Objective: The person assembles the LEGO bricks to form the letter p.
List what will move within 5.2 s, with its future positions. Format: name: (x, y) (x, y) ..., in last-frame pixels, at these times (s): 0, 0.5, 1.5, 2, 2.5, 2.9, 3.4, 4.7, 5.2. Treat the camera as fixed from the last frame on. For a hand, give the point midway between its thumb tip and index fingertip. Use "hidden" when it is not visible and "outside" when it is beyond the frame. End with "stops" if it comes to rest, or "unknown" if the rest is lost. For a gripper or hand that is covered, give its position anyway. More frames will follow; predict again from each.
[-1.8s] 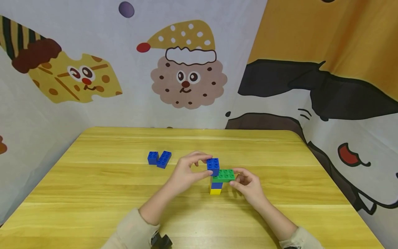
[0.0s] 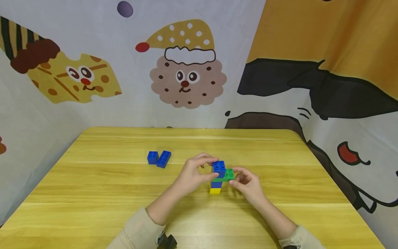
left hand: (221, 168) (221, 168) (207, 164) (189, 162) (172, 159) (162, 155) (154, 154) (151, 155) (151, 156)

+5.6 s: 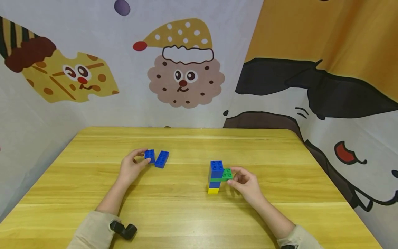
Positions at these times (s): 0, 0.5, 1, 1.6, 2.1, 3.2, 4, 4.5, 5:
blue square brick: (150, 156) (152, 153) (159, 151) (170, 152) (184, 151) (211, 151) (228, 158) (233, 161) (233, 163)
left hand: (148, 154) (151, 151) (158, 151) (169, 151) (184, 151) (212, 150) (229, 156) (233, 159) (234, 162)

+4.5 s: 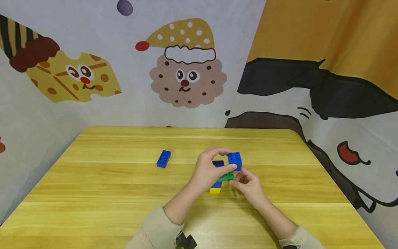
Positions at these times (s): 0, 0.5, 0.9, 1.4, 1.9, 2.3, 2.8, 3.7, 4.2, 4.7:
left hand: (236, 160) (237, 162) (237, 164) (237, 166) (238, 169) (238, 169) (233, 163) (202, 155) (186, 155) (172, 155)

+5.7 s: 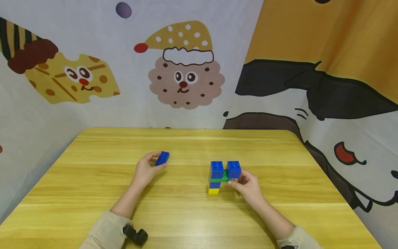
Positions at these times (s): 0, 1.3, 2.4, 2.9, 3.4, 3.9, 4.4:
long blue rectangular brick: (162, 159) (162, 159) (171, 157) (178, 155) (182, 153) (190, 154) (199, 153)
left hand: (164, 159) (161, 162) (168, 160) (174, 158) (178, 156) (186, 156) (197, 154)

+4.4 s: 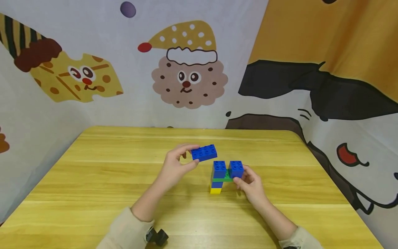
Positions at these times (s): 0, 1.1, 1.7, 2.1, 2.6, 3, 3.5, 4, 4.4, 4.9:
long blue rectangular brick: (204, 154) (224, 158) (226, 160) (226, 162) stops
left hand: (200, 155) (222, 159) (223, 161) (224, 162) (226, 163) (227, 165) stops

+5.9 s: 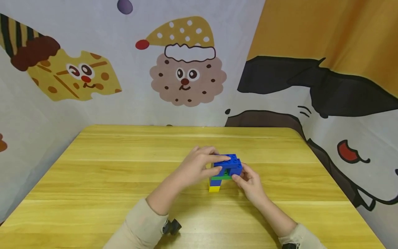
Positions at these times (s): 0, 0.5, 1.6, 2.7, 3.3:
left hand: (227, 165) (228, 164) (233, 164) (233, 166) (218, 164)

